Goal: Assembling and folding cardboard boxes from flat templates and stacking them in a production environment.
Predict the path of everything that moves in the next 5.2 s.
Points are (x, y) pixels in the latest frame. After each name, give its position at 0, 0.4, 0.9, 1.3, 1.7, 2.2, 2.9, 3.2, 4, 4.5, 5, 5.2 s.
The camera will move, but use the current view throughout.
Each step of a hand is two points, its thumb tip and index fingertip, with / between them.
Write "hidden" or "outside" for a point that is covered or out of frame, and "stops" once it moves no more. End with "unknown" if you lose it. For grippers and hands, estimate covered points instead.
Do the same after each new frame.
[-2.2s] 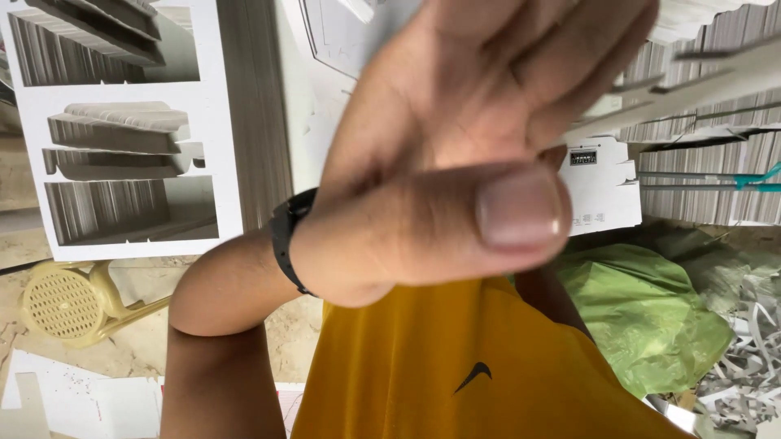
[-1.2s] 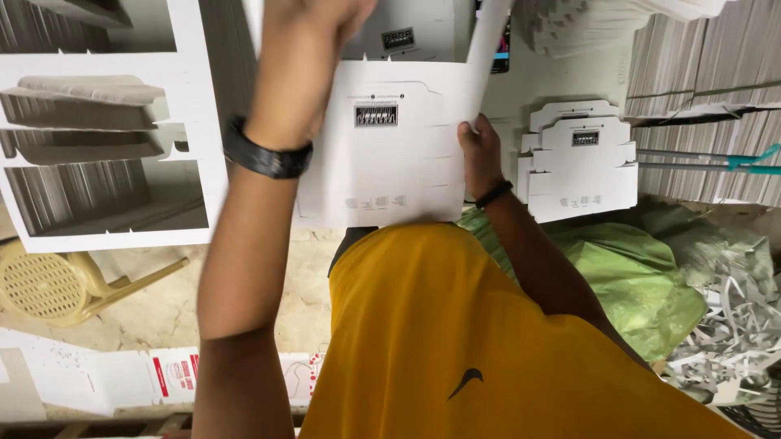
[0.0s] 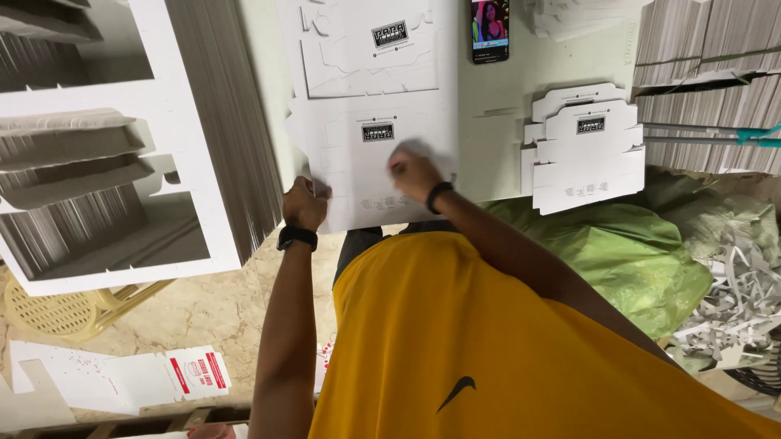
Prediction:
left hand: (330, 193)/(314, 192) (327, 194)/(309, 194) (323, 204)/(311, 200) (337, 208)/(325, 204) (328, 219)/(330, 217) (314, 234)/(335, 220) (325, 231)/(341, 223) (387, 213)/(380, 221) (401, 213)/(393, 225) (400, 209)/(397, 223) (394, 213)/(393, 218) (387, 213)/(393, 218)
right hand: (392, 162)/(392, 165) (334, 203)/(359, 211) (320, 202)/(341, 208) (324, 201)/(342, 206) (329, 205)/(352, 210) (368, 215)/(388, 222) (368, 216)/(385, 218) (369, 216)/(388, 219) (380, 219)/(397, 221) (385, 218)/(398, 219) (384, 205)/(396, 208) (429, 175)/(436, 180)

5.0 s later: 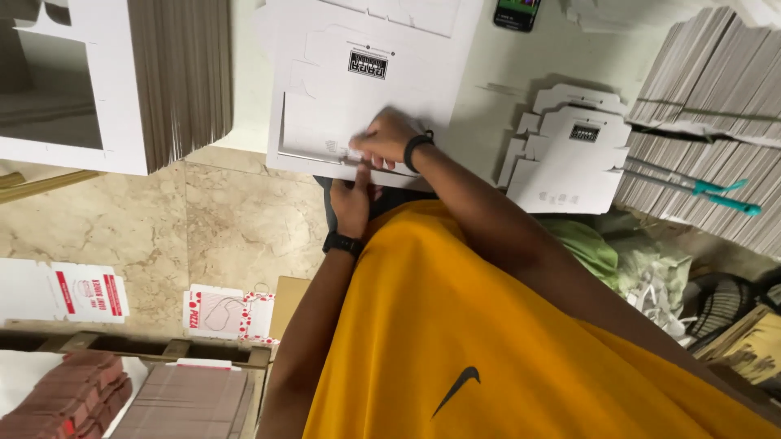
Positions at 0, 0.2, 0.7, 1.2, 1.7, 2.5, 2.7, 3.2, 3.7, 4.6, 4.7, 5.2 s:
left hand: (367, 166)/(363, 172) (359, 164)/(363, 173) (374, 173)/(370, 172) (404, 164)/(433, 99) (402, 169)/(425, 89) (288, 64)/(271, 35) (291, 59)/(272, 37) (302, 51)/(296, 46) (292, 46)/(289, 39) (296, 42)/(289, 35) (301, 50)/(295, 46) (293, 46)/(285, 38)
right hand: (358, 152)/(370, 161) (416, 135)/(421, 143) (427, 171)/(432, 175) (434, 176)/(429, 178) (438, 163)/(426, 176) (406, 168)/(438, 143) (412, 167)/(442, 144) (335, 75)/(339, 93) (303, 43)/(309, 65) (307, 47)/(314, 66) stops

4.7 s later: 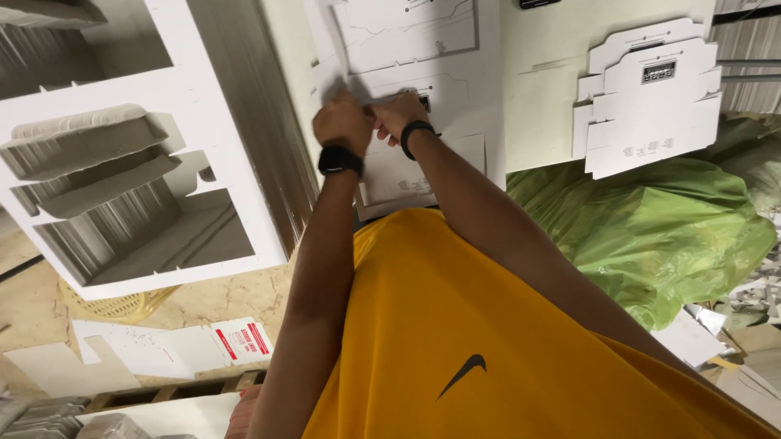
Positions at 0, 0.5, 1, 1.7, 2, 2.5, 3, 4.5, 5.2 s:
white die-cut cardboard sheet frame: (412, 71) (411, 72) (416, 74) (412, 77) (418, 75) (410, 82) (408, 75) (434, 63) (416, 79)
left hand: (355, 115)/(348, 113) (348, 115)/(338, 109) (358, 117)/(342, 110) (362, 97)/(360, 99) (367, 101)/(365, 95) (360, 117)/(347, 107) (350, 142)/(346, 135) (412, 143)/(404, 125) (468, 101)/(400, 64)
right hand: (363, 114)/(371, 127) (363, 118)/(372, 129) (365, 116)/(372, 128) (376, 98)/(379, 125) (378, 100)/(378, 124) (373, 110)/(373, 129) (355, 147)/(378, 163) (489, 83)/(500, 83) (485, 90)/(490, 94)

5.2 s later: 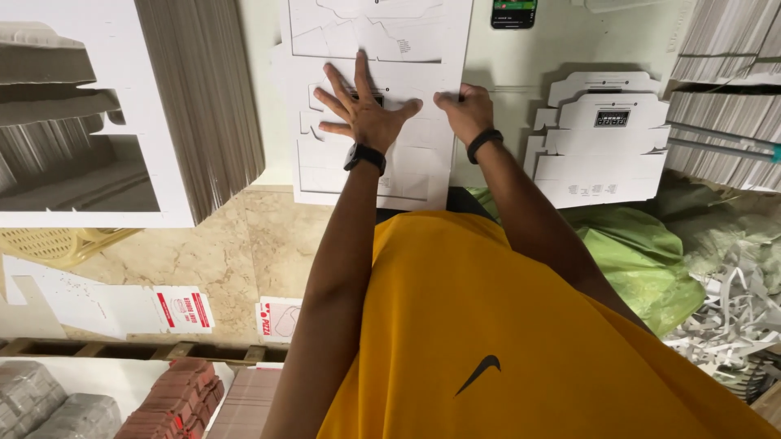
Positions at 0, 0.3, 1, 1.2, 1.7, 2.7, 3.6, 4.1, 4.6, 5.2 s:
white die-cut cardboard sheet frame: (369, 69) (370, 71) (368, 73) (367, 70) (367, 63) (364, 62) (364, 64) (365, 60) (362, 66) (364, 47)
left hand: (420, 104)/(355, 51) (421, 105)/(350, 51) (418, 108)/(346, 50) (419, 107)/(344, 51) (424, 103)/(347, 50) (411, 129)/(362, 50) (426, 124)/(362, 49) (403, 122)/(366, 49) (406, 108)/(362, 50) (336, 89)/(307, 30)
right hand: (435, 95)/(440, 101) (437, 95)/(445, 110) (433, 105)/(460, 125) (432, 103)/(460, 125) (438, 114)/(458, 119) (419, 139)/(429, 146) (427, 120)/(422, 134) (431, 115)/(437, 121) (418, 94)/(421, 110) (424, 78)/(406, 95)

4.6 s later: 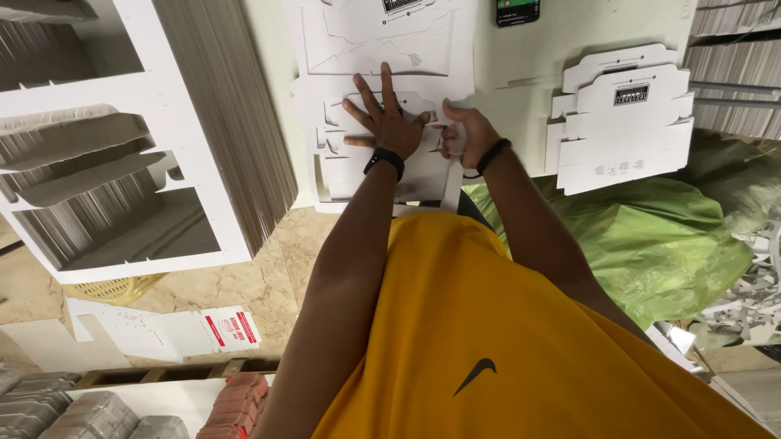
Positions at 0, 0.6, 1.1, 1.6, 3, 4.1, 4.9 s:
white die-cut cardboard sheet frame: (382, 83) (385, 67) (396, 57) (411, 57) outside (47, 84) (48, 87)
left hand: (427, 114)/(379, 68) (359, 108)/(329, 60) (313, 96)/(304, 34) (330, 88)/(312, 70) outside outside outside
right hand: (439, 101)/(443, 115) (449, 90)/(432, 106) (476, 97)/(477, 110) (498, 105)/(491, 104) (29, 164)/outside (103, 112)/(140, 55) (420, 184)/(436, 170)

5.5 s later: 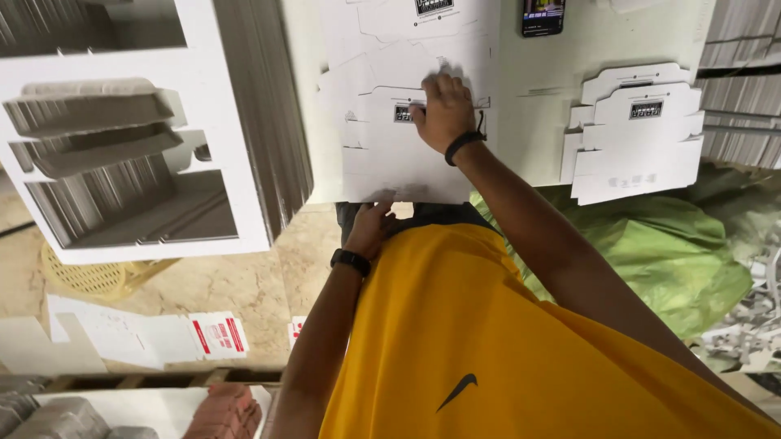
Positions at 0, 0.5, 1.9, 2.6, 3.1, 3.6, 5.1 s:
bunch of white box blanks with black logo: (406, 144) (393, 150) (347, 159) (320, 164) (300, 159) (306, 159) (332, 114)
bunch of white box blanks with black logo: (433, 6) (433, 6) (433, 6) (431, 112) (427, 100) (420, 72) (495, 53)
left hand: (392, 197)/(384, 197) (371, 187)/(347, 187) (342, 195)/(311, 197) (318, 204)/(286, 211) (306, 209)/(267, 220) (313, 206)/(290, 216) (324, 148)/(306, 152)
right hand: (414, 113)/(424, 87) (414, 111)/(429, 93) (453, 93)/(460, 24) (453, 96)/(465, 33) (465, 62)/(476, 30) (467, 65)/(477, 50) (548, 44)/(545, 17)

